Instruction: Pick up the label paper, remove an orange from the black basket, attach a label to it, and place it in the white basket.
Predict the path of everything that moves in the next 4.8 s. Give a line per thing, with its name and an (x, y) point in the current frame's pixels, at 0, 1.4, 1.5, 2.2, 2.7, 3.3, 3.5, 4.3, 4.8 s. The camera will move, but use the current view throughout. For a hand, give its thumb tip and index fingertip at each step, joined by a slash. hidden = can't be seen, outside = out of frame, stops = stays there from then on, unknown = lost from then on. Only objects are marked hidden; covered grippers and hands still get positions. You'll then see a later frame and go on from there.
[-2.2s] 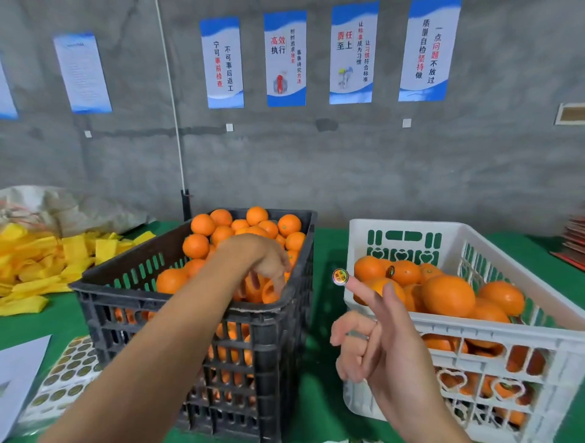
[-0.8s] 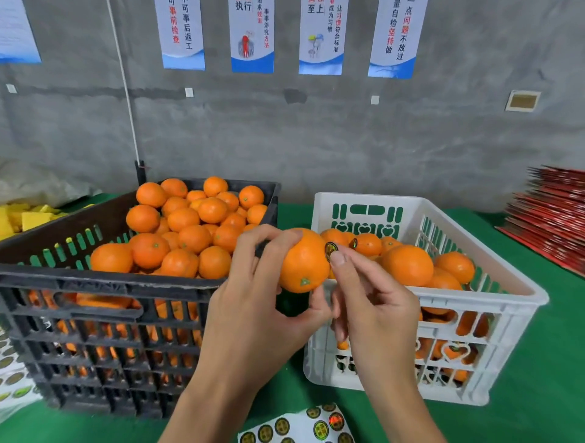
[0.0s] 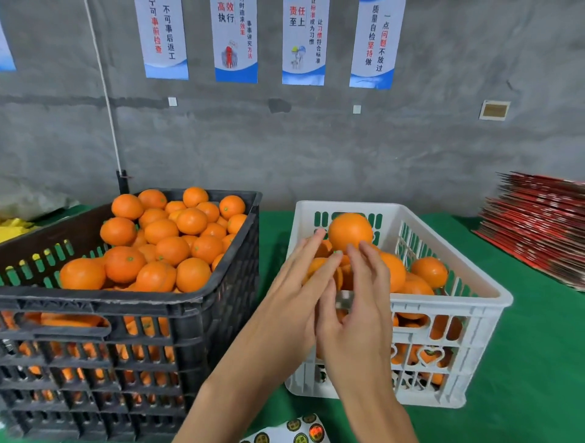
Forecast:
sheet of round holographic labels: (288, 433) (288, 433) (288, 433) (288, 433) outside (310, 310) (312, 313) (296, 334) (276, 353)
orange: (350, 232) (330, 253) stops
orange: hidden (191, 278) (191, 277) (230, 247) (284, 300) (266, 291) (264, 296) (265, 297) (259, 298)
left hand: (323, 290)/(339, 247) (196, 278)/(195, 260) (194, 280)/(201, 255) (256, 269)/(227, 207) (308, 324)/(287, 265) (291, 311)/(291, 259) (327, 312)/(295, 267) (311, 297)/(307, 279) (291, 286)/(298, 289)
right hand: (329, 275)/(349, 240) (283, 297)/(279, 282) (283, 296)/(276, 286) (272, 440)/(259, 400) (265, 434)/(275, 423) (322, 285)/(312, 282) (322, 283)/(310, 284) (320, 275)/(310, 304) (320, 280)/(315, 316)

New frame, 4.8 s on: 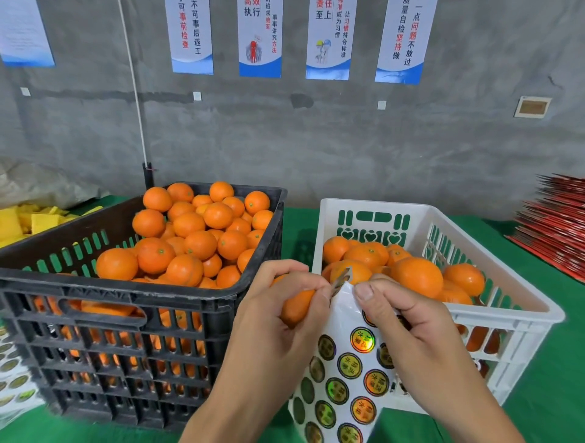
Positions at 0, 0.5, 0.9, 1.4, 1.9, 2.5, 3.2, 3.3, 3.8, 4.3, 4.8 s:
sheet of round holographic labels: (343, 370) (369, 371) (379, 389) (365, 403) (356, 399) (369, 385) (341, 386) (341, 379) (333, 385) (382, 400) (422, 362)
orange: (294, 300) (314, 309) (320, 318) (318, 316) (316, 312) (297, 309) (306, 305) (296, 297) (300, 287) (304, 259) (385, 241)
round holographic sticker: hidden hidden hidden hidden hidden (328, 284) (334, 282) (350, 275) (326, 278) (330, 247) hidden
left hand: (328, 289)/(335, 293) (374, 338)/(360, 301) (373, 335)/(375, 317) (365, 324)/(370, 316) (360, 314)/(365, 309) (322, 273)/(328, 278) (314, 273)/(327, 265) (291, 273)/(313, 256) (306, 282)/(309, 249) (336, 247)/(318, 222) (390, 206)/(402, 218)
right hand: (361, 285)/(352, 322) (353, 281)/(376, 334) (386, 267)/(416, 339) (379, 270)/(412, 338) (365, 272)/(407, 348) (345, 295)/(386, 326) (347, 288)/(343, 289) (360, 284)/(357, 283) (330, 310)/(329, 279) (352, 292)/(343, 273) (441, 246)/(429, 312)

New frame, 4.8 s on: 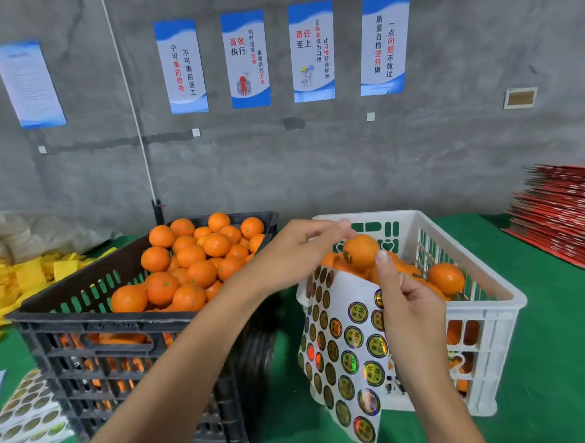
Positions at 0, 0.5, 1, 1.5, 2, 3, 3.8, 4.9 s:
sheet of round holographic labels: (344, 347) (291, 356) (283, 370) (283, 353) (289, 351) (326, 339) (326, 376) (313, 387)
orange: (361, 251) (398, 264) (398, 264) (398, 264) (398, 264) (398, 264) (398, 264) hidden
orange: hidden hidden hidden hidden (231, 297) (293, 278) (263, 284) (298, 290)
left hand: (346, 223)/(362, 231) (295, 292)/(296, 281) (251, 257)/(256, 255) (241, 300)/(252, 270) (244, 290)/(238, 274) (331, 294)/(284, 259) (295, 285)/(255, 267) (331, 317)/(296, 266)
right hand: (384, 253)/(392, 311) (315, 312)/(308, 278) (315, 316)/(306, 285) (310, 302)/(305, 277) (316, 301)/(312, 277) (331, 284)/(323, 277) (303, 344)/(298, 305) (338, 277)/(338, 268)

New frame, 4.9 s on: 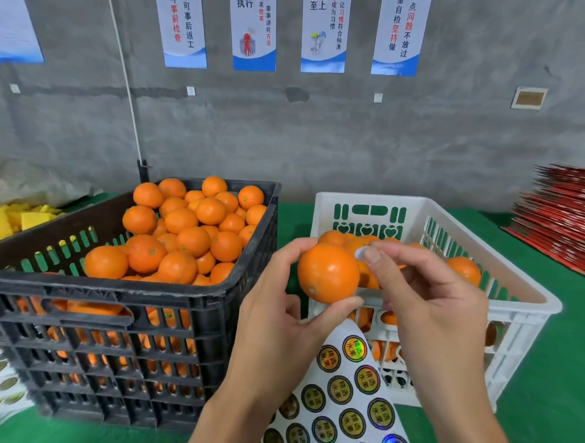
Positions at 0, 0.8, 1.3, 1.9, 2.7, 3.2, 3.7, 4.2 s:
sheet of round holographic labels: (336, 391) (344, 384) (285, 353) (175, 319) (183, 307) (286, 352) (307, 348) (325, 372)
orange: (328, 272) (359, 242) (445, 255) stops
orange: hidden hidden hidden (220, 242) (200, 181) (349, 356) (362, 320) (395, 310)
round holographic sticker: (363, 253) (375, 232) (359, 228) (337, 223) hidden hidden hidden hidden
left hand: (362, 307)/(320, 241) (346, 298)/(326, 249) (259, 234)/(237, 302) (122, 221)/(124, 266) (135, 210)/(154, 245) (258, 235)/(251, 273) (322, 282)/(320, 277) (334, 299)/(337, 287)
right hand: (374, 260)/(374, 249) (347, 265)/(379, 221) (291, 234)/(285, 210) (179, 249)/(181, 245) (193, 160)/(202, 167) (310, 313)/(294, 312) (326, 302)/(314, 301) (353, 290)/(338, 289)

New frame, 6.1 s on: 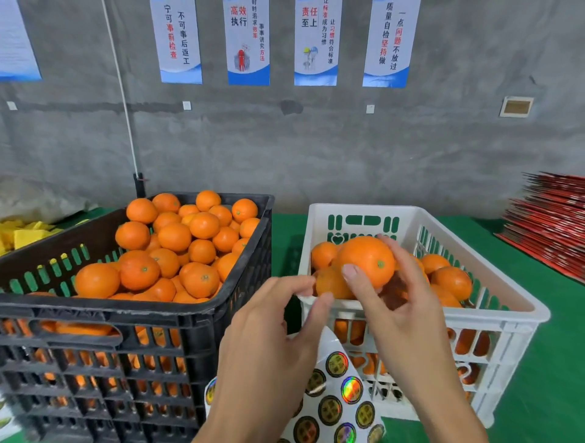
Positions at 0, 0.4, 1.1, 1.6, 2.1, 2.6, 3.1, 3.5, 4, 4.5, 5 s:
sheet of round holographic labels: (324, 393) (316, 384) (312, 363) (315, 371) (308, 369) (280, 379) (142, 344) (119, 357) (128, 352) (118, 355) (191, 363)
orange: (366, 262) (380, 252) stops
orange: hidden hidden hidden hidden hidden hidden (206, 270) (206, 270) (175, 282) (160, 253) (221, 250)
round holographic sticker: hidden hidden hidden hidden (323, 279) (262, 255) (87, 236) (71, 237) (69, 242) (60, 236) (184, 232)
left hand: (334, 300)/(326, 285) (290, 276)/(302, 308) (330, 298)/(329, 267) (302, 277)/(321, 279) (308, 290)/(320, 277) (250, 254)/(270, 269) (71, 232)/(84, 248) (57, 238)/(71, 249) (48, 251)/(78, 256) (46, 243)/(70, 241) (177, 232)/(183, 237)
right hand: (304, 266)/(330, 230) (357, 267)/(338, 261) (348, 281)/(326, 279) (333, 284)/(312, 296) (333, 283)/(306, 289) (308, 307)/(285, 325) (192, 245)/(185, 246) (196, 298)/(183, 270) (205, 294)/(184, 268) (178, 266)/(170, 240) (243, 282)/(282, 221)

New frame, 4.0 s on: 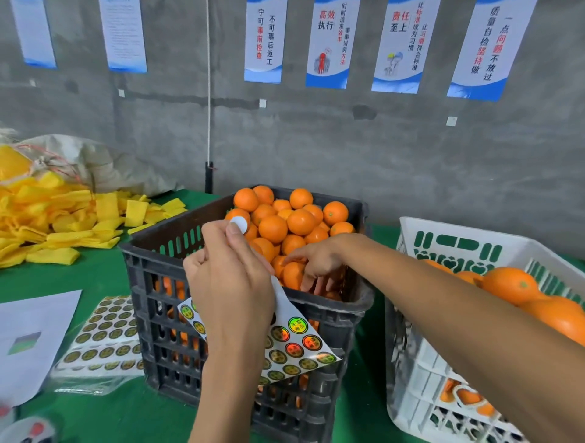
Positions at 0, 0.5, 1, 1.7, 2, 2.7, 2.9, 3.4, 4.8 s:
sheet of round holographic labels: (279, 336) (284, 338) (363, 365) (388, 424) (411, 432) (457, 427) (463, 419) (448, 375) (486, 380)
orange: (295, 275) (295, 246) (493, 269) (475, 279) (499, 313) (480, 265) stops
round holographic sticker: (239, 225) (246, 220) (359, 234) (408, 262) hidden hidden hidden hidden hidden
left hand: (227, 230)/(240, 238) (239, 224)/(250, 224) (354, 234)/(357, 239) (410, 271)/(430, 257) (445, 291)/(464, 283) (443, 282)/(455, 287) (416, 258)/(433, 268) (395, 259)/(409, 257) (495, 292)/(501, 291)
right hand: (304, 290)/(282, 261) (289, 259)/(284, 234) (438, 298)/(480, 241) (439, 309)/(468, 249) (527, 295)/(474, 330) (486, 304)/(451, 283) (434, 389)/(416, 370) (510, 319)/(481, 284) (524, 323)/(522, 276)

